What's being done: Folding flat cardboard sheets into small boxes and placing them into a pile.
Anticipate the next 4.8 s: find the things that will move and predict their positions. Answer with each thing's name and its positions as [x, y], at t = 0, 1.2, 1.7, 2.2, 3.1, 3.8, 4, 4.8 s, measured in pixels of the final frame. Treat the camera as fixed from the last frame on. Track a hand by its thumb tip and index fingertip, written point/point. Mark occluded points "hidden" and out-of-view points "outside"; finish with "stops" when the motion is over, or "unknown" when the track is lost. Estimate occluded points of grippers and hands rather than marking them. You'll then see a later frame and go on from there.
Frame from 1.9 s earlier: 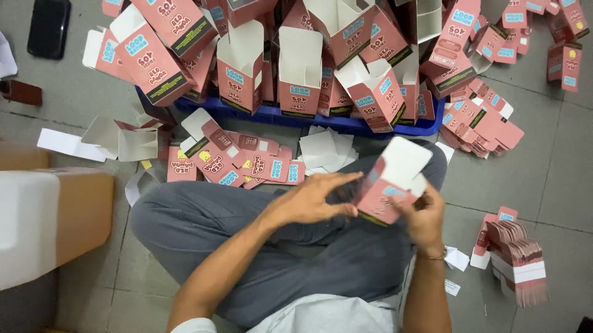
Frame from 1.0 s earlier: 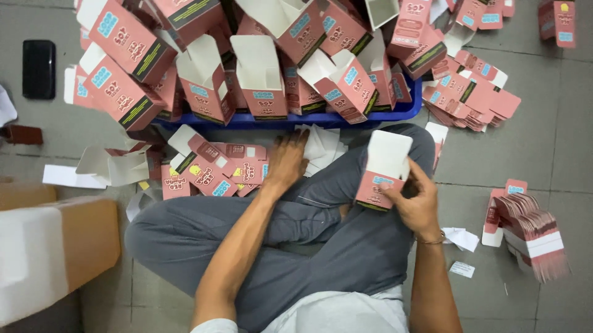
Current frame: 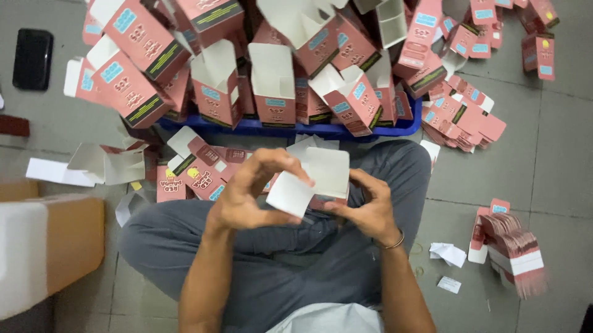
pink cardboard box: [327, 179] [291, 170] [305, 166] [313, 175] [331, 161] [404, 122] [398, 32] hidden
white cardboard insert: [290, 194] [282, 177] [303, 171] [313, 170] hidden hidden hidden hidden
left hand: [297, 224]/[293, 167] [299, 203]/[294, 157] [315, 215]/[313, 158] [322, 222]/[322, 166] [320, 201]/[305, 142] [389, 164]/[377, 117] [382, 113]/[356, 49] [200, 25]/[189, 55]
right hand: [321, 205]/[335, 173] [287, 198]/[299, 170] [301, 195]/[315, 160] [325, 198]/[324, 162] [389, 179]/[384, 158] [396, 175]/[392, 188] [399, 171]/[396, 185] [395, 167]/[394, 181]

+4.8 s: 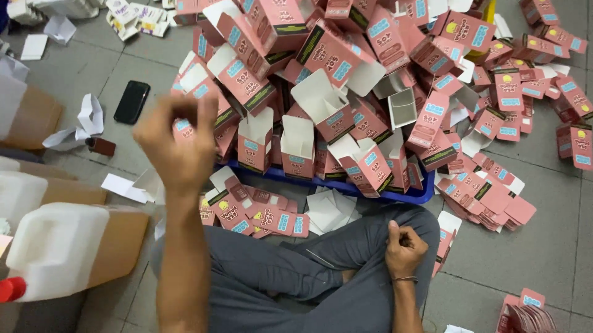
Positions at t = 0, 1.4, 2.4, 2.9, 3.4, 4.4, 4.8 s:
pink cardboard box: [278, 221] [271, 212] [278, 211] [256, 201] [300, 207] [310, 218] [306, 221]
left hand: [212, 95]/[203, 112] [257, 210]/[250, 199] [276, 227]/[288, 183] [249, 225]/[260, 166] [288, 224]/[303, 174] [305, 242]/[299, 209] [298, 241]/[285, 193]
right hand: [393, 223]/[391, 238] [387, 214]/[386, 230] [380, 219]/[380, 234] [373, 219]/[373, 237] [282, 244]/[311, 196] [301, 257]/[335, 202] [298, 245]/[322, 202]

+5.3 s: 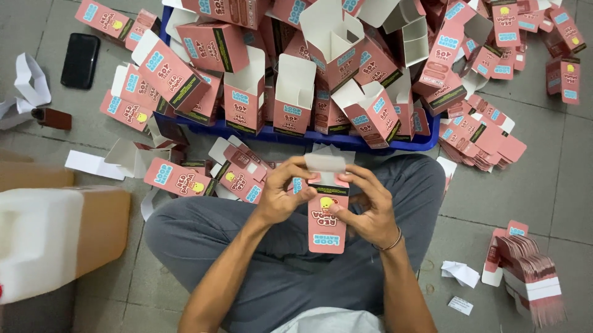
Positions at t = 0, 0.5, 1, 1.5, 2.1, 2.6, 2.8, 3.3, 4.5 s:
pink cardboard box: [327, 203] [320, 208] [316, 210] [319, 212] [341, 213] [381, 203] [409, 199] [401, 198] [322, 183]
white cardboard insert: hidden hidden hidden hidden hidden hidden hidden [329, 167] [317, 190]
left hand: [319, 191]/[315, 177] [316, 189]/[311, 180] [312, 180]/[311, 174] [320, 188]/[321, 176] [332, 215]/[331, 164] [362, 231]/[365, 200] [352, 201]/[345, 179] [336, 181]/[325, 153] [334, 217]/[329, 173]
right hand: [331, 207]/[340, 176] [321, 206]/[336, 171] [318, 208]/[328, 171] [322, 199]/[335, 174] [345, 185]/[354, 164] [377, 225]/[387, 200] [406, 212]/[417, 203] [393, 212]/[409, 200] [316, 207]/[336, 185]

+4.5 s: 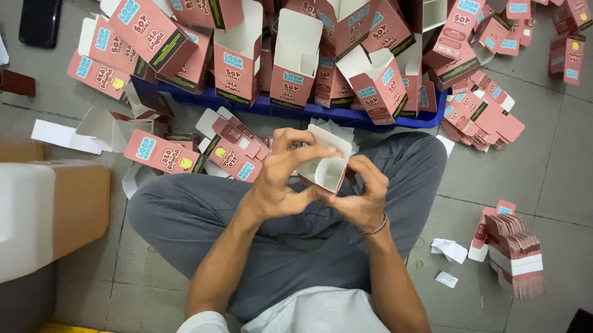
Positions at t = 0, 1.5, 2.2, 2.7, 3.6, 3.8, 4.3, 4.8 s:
pink cardboard box: [324, 162] [339, 167] [353, 165] outside hidden hidden hidden hidden
white cardboard insert: [320, 170] [336, 170] hidden hidden hidden hidden hidden hidden
left hand: [337, 199]/[334, 151] [350, 194]/[351, 172] [342, 198]/[326, 130] outside [264, 59]/[238, 70] [296, 141]/[286, 143] [288, 150]/[287, 142] [281, 159]/[287, 132]
right hand: [316, 187]/[338, 163] [334, 189]/[354, 167] [404, 192]/[385, 147] [392, 170]/[402, 157] [396, 161]/[399, 157] [393, 162]/[396, 158] stops

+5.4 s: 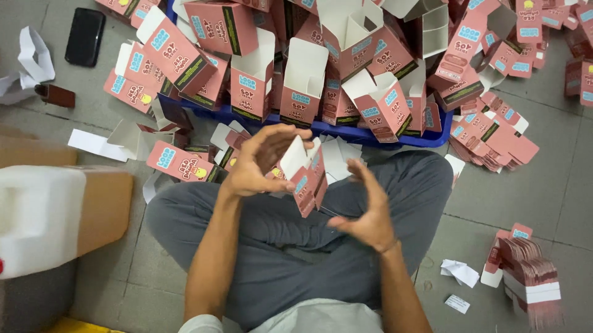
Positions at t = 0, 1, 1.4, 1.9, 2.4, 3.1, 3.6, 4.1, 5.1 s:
pink cardboard box: [306, 176] [324, 163] [319, 168] [323, 180] [356, 160] [325, 184] [325, 203] [319, 206] [315, 209]
left hand: [298, 189]/[297, 128] [323, 188]/[298, 117] [306, 175]/[284, 112] [290, 170]/[295, 121] [324, 184]/[305, 133] [312, 195]/[309, 167] [313, 197]/[307, 181] [312, 204]/[311, 182] [317, 189]/[322, 180]
right hand: [323, 222]/[353, 158] [311, 193]/[338, 151] [344, 218]/[363, 143] [310, 231]/[345, 158] [343, 177]/[361, 158] [323, 203]/[366, 149] [324, 204]/[337, 182] [325, 200]/[340, 175] [319, 194]/[331, 175]

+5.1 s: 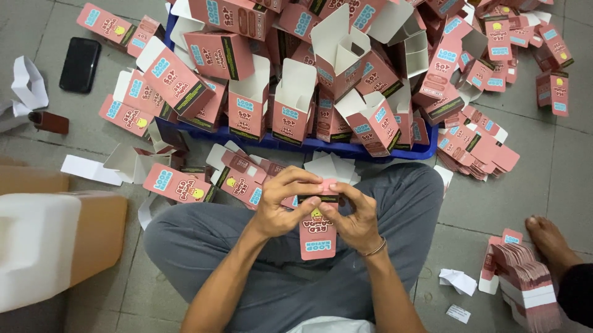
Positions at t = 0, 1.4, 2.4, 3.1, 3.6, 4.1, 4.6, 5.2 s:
pink cardboard box: [318, 218] [322, 223] [346, 211] [420, 205] [405, 206] [356, 196] [327, 193] [340, 190]
white cardboard insert: hidden hidden hidden hidden [325, 172] [319, 190] [323, 197] [339, 197]
left hand: [319, 199]/[323, 190] [322, 196]/[325, 185] [333, 220]/[340, 192] [330, 185]/[326, 165] [327, 183]/[326, 159] [325, 217]/[324, 160] [338, 224]/[336, 179] [354, 235]/[356, 187]
right hand: [320, 206]/[330, 186] [322, 200]/[329, 184] [384, 204]/[352, 182] [416, 214]/[424, 209] [397, 218]/[413, 204] [351, 217]/[366, 191] [322, 220]/[337, 195] [333, 218]/[350, 190]

